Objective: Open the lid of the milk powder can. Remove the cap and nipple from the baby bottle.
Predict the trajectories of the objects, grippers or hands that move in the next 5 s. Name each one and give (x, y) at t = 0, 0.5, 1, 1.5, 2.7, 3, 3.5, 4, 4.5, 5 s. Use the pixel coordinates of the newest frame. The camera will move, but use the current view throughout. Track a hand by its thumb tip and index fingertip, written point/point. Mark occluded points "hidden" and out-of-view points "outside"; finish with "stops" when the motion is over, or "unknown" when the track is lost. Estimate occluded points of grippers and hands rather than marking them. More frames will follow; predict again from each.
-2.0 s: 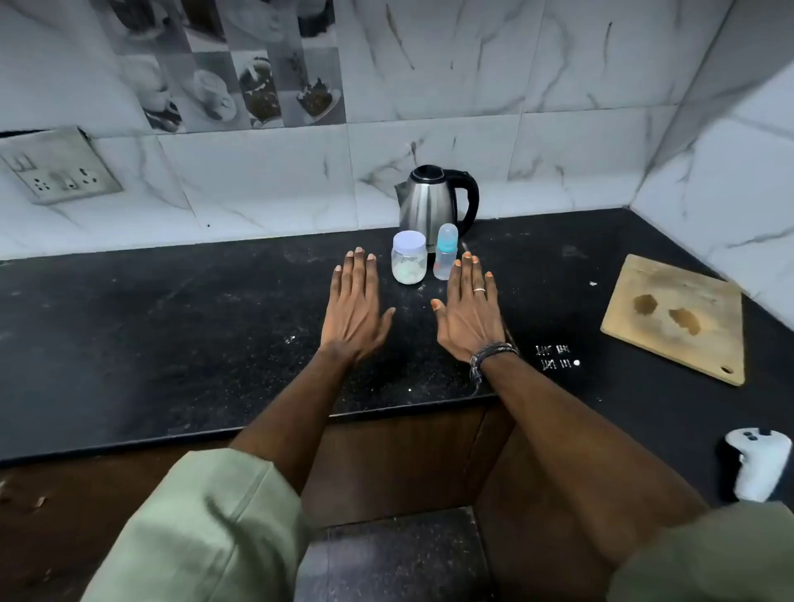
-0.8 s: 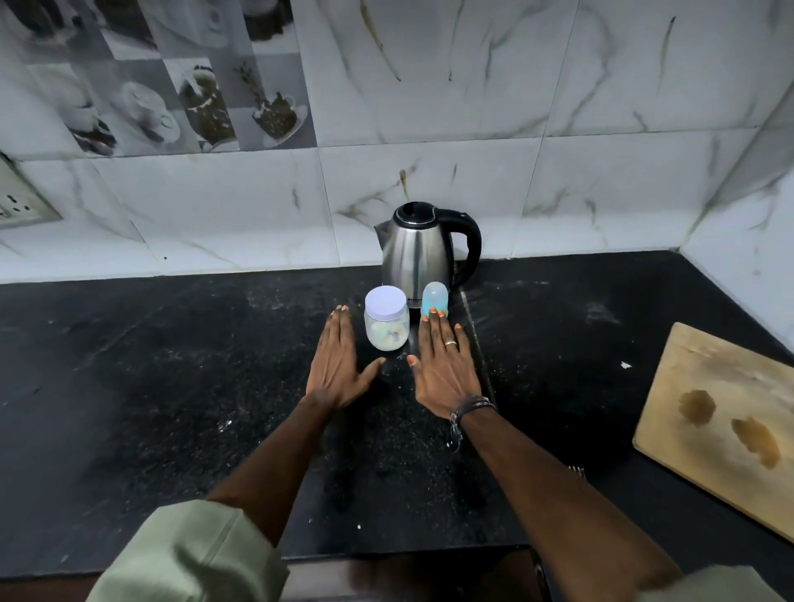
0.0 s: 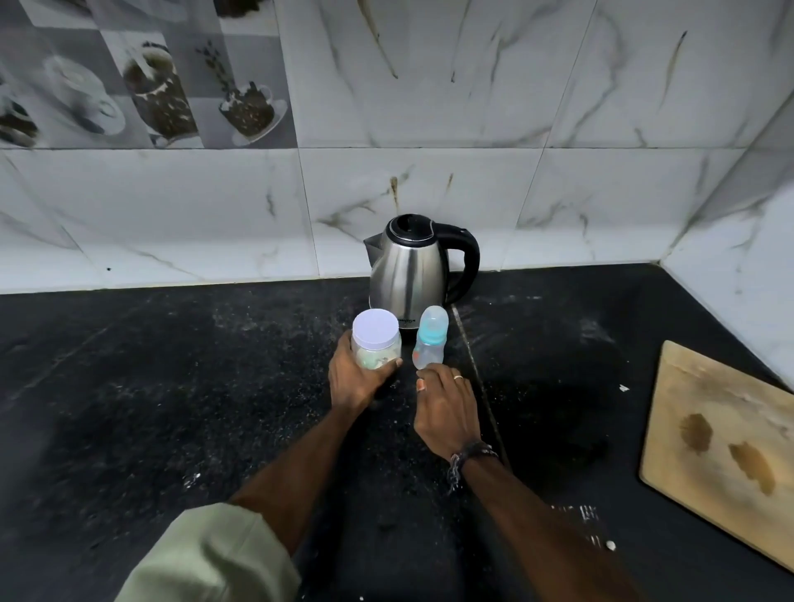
clear jar of milk powder: (376, 349) (365, 429) (357, 491) (356, 508) (347, 508) (345, 512) (346, 496) (316, 481) (308, 490) (309, 489)
lavender jar lid: (376, 328) (380, 396) (379, 444) (373, 475) (364, 479) (359, 484) (375, 466) (395, 447) (381, 475) (378, 479)
mint green measuring scoop: hidden hidden hidden hidden hidden hidden hidden (329, 477) (315, 493) (318, 489)
left hand: (400, 363)/(355, 333) (397, 444)/(350, 396) (414, 505)/(361, 452) (382, 537)/(367, 448) (382, 532)/(361, 450) (380, 532)/(348, 442) (377, 529)/(345, 450) (349, 515)/(307, 447) (341, 523)/(299, 457) (341, 524)/(294, 459)
right hand: (424, 386)/(422, 379) (368, 403)/(394, 369) (333, 455)/(397, 431) (345, 499)/(363, 439) (354, 512)/(335, 460) (318, 521)/(331, 413) (372, 509)/(340, 459) (396, 488)/(412, 477) (383, 514)/(392, 497) (378, 516)/(389, 490)

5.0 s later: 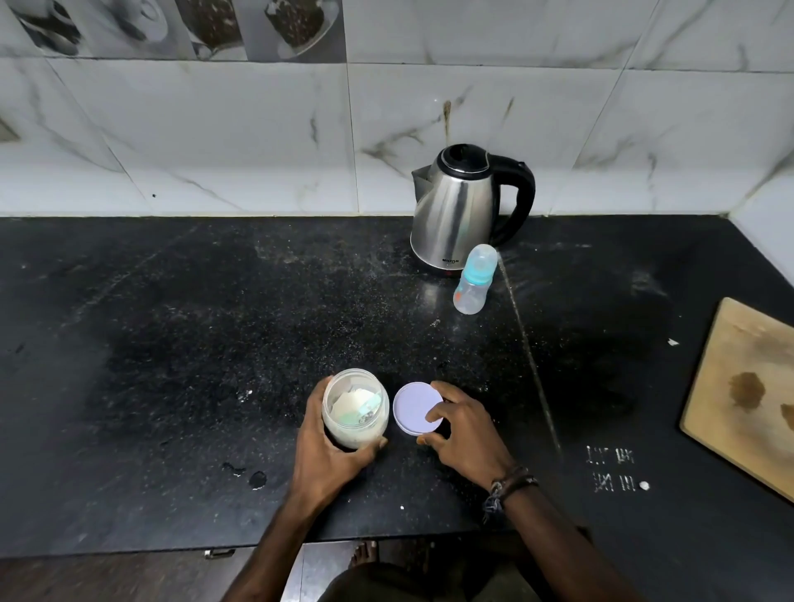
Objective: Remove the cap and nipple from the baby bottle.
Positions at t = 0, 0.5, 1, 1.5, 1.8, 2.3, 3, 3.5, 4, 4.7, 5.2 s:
clear baby bottle body: (470, 297) (470, 297) (470, 297) (470, 298) (484, 310) (496, 400) (474, 443) (463, 447) (453, 432) (453, 420) (453, 419)
clear dome bottle cap: (481, 258) (481, 258) (481, 258) (485, 259) (504, 266) (541, 350) (563, 415) (568, 388) (531, 351) (515, 357) (519, 359)
bottle nipple with turquoise ring: (478, 276) (478, 276) (478, 276) (482, 274) (497, 283) (506, 374) (494, 415) (481, 415) (464, 397) (464, 385) (464, 384)
left hand: (387, 442)/(341, 383) (407, 406)/(331, 333) (478, 339)/(431, 300) (493, 310)/(463, 291) (508, 306)/(482, 287) (520, 393)/(492, 364) (512, 447)/(496, 412) (497, 451)/(484, 407) (485, 433)/(467, 396) (484, 421)/(466, 394) (486, 418)/(463, 389)
right hand: (417, 440)/(428, 419) (462, 372)/(461, 372) (486, 282)/(514, 259) (465, 270)/(488, 249) (477, 275)/(499, 254) (493, 348)/(548, 357) (509, 409)/(516, 374) (532, 399)/(542, 341) (517, 366)/(527, 325) (509, 376)/(511, 337) (507, 368)/(526, 326)

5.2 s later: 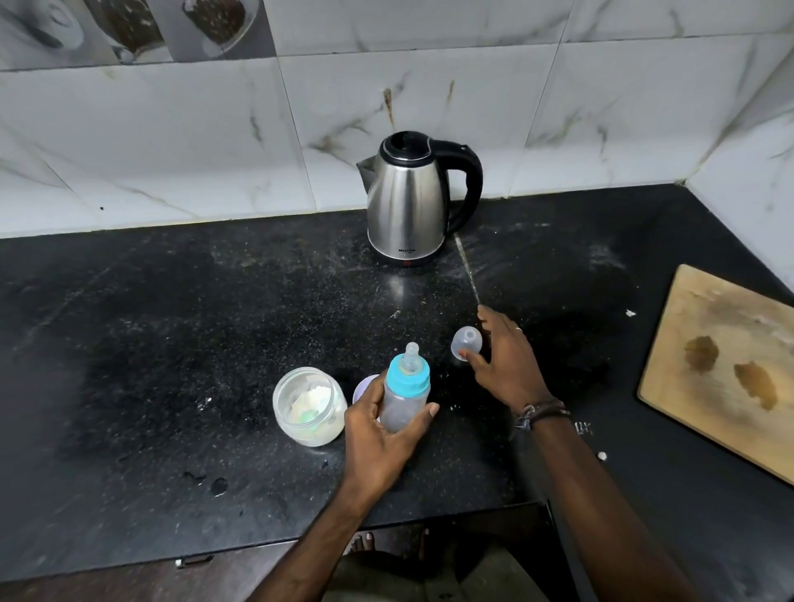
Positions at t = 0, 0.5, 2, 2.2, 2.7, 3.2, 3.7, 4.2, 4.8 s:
clear baby bottle body: (402, 408) (401, 409) (394, 409) (395, 408) (394, 413) (398, 403) (412, 393) (434, 381) (434, 376)
bottle nipple with turquoise ring: (408, 374) (419, 370) (410, 375) (412, 373) (413, 377) (428, 366) (491, 359) (484, 375) (484, 376)
left hand: (434, 404)/(409, 378) (434, 410)/(415, 386) (423, 422)/(412, 384) (428, 417)/(415, 377) (427, 419)/(413, 385) (428, 418)/(406, 377) (445, 405)/(415, 368) (459, 397)/(433, 358) (454, 394)/(432, 356)
right hand: (464, 353)/(480, 309) (392, 379)/(438, 369) (382, 411)/(424, 289) (388, 392)/(419, 297) (377, 393)/(419, 306) (419, 397)/(442, 300) (479, 382)/(508, 307) (477, 394)/(495, 327) (480, 394)/(501, 327)

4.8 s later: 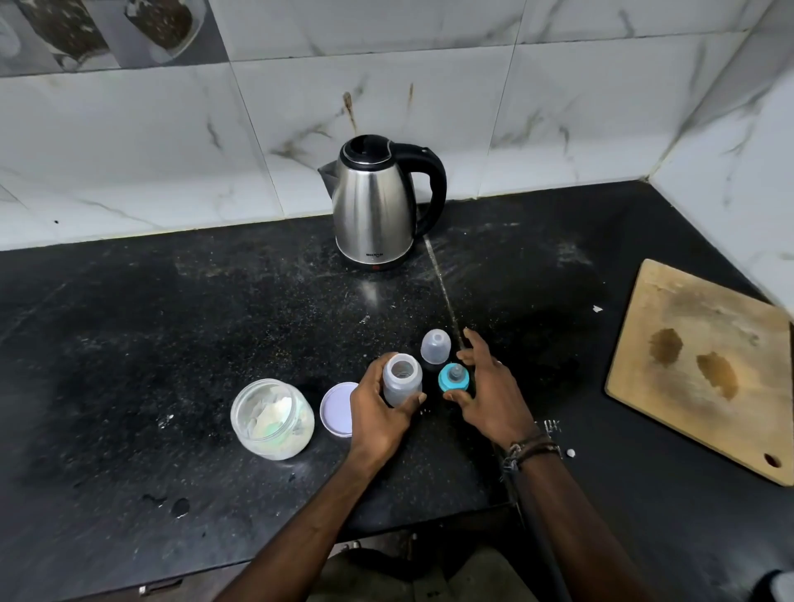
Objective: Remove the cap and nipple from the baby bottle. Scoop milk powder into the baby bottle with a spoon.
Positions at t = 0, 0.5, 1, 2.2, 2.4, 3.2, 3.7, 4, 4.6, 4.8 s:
clear jar of milk powder: (273, 420) (273, 420) (273, 420) (256, 424) (261, 422) (247, 413) (254, 407) stops
mint green measuring scoop: (272, 427) (272, 427) hidden (277, 415) (277, 415) (245, 409) (254, 413) stops
left hand: (422, 399)/(399, 361) (424, 406)/(391, 360) (383, 392)/(315, 320) (289, 441)/(240, 392) (291, 440)/(239, 392) (281, 439)/(220, 391) (288, 432)/(226, 385) (287, 429)/(226, 382) (288, 428)/(232, 383) (285, 429)/(234, 383)
right hand: (449, 397)/(468, 328) (444, 399)/(466, 331) (414, 320)/(421, 295) (281, 410)/(280, 392) (288, 398)/(282, 394) (245, 407)/(251, 412) (252, 407)/(262, 411) (254, 406)/(260, 413) (259, 397)/(263, 405) (262, 391)/(267, 399)

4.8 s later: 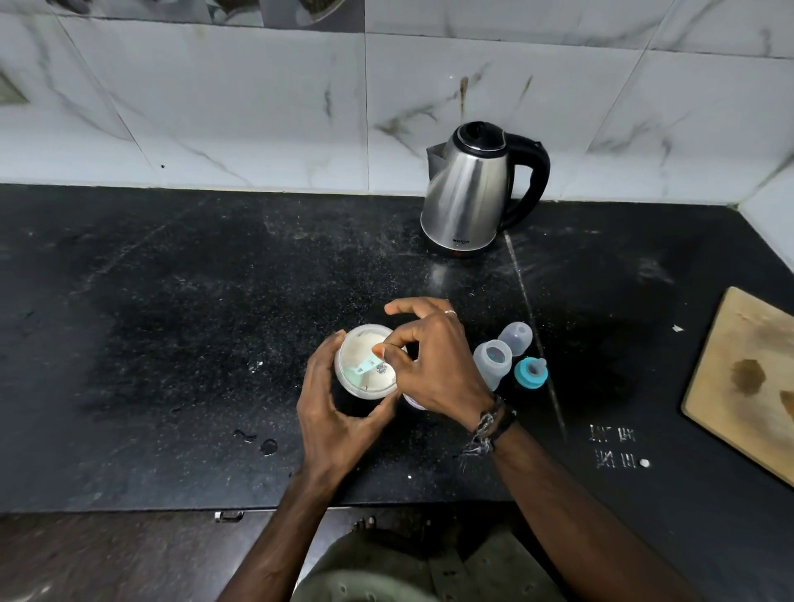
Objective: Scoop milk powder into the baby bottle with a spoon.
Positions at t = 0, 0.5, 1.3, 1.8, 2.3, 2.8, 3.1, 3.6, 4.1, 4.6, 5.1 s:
clear jar of milk powder: (368, 364) (356, 376) (356, 381) (378, 377) stops
mint green measuring scoop: (365, 366) (367, 361) (376, 358) (458, 326) (530, 316) (541, 320) (544, 326) (533, 344) (522, 353) stops
left hand: (395, 389)/(347, 339) (382, 395)/(335, 351) (383, 399)/(320, 352) (478, 371)/(392, 306) (515, 391)/(451, 320) (512, 378)/(489, 342) (513, 365)/(498, 332) (518, 368)/(497, 329) (522, 377)/(506, 340) (519, 380)/(503, 343) (519, 381)/(501, 347)
right hand: (378, 350)/(383, 358) (391, 339)/(392, 347) (404, 339)/(407, 349) (495, 316)/(488, 321) (566, 315)/(560, 333) (578, 318)/(573, 330) (585, 323)/(578, 330) (563, 335)/(566, 343) (523, 350)/(537, 365) stops

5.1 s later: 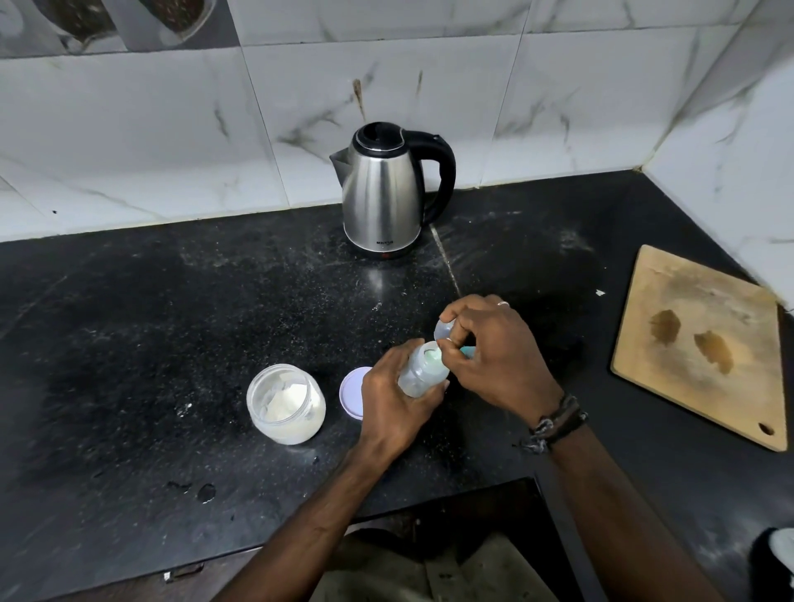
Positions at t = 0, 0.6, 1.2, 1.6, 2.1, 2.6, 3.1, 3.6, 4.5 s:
mint green measuring scoop: (434, 351) (447, 340) (456, 321) (448, 301) (346, 315) (288, 401) (301, 398) (297, 405) (290, 417)
left hand: (446, 375)/(426, 345) (451, 371)/(431, 340) (449, 383)/(419, 350) (463, 384)/(396, 324) (355, 374)/(252, 315) (321, 430)/(254, 369) (309, 426)/(247, 368) (395, 386)/(326, 311) (445, 376)/(427, 340)
right hand: (442, 344)/(454, 354) (473, 327)/(480, 339) (489, 309)/(489, 320) (490, 300)/(482, 310) (389, 301)/(381, 310) (273, 386)/(289, 382) (280, 361)/(280, 366) (409, 272)/(402, 306) (446, 260)/(432, 286)

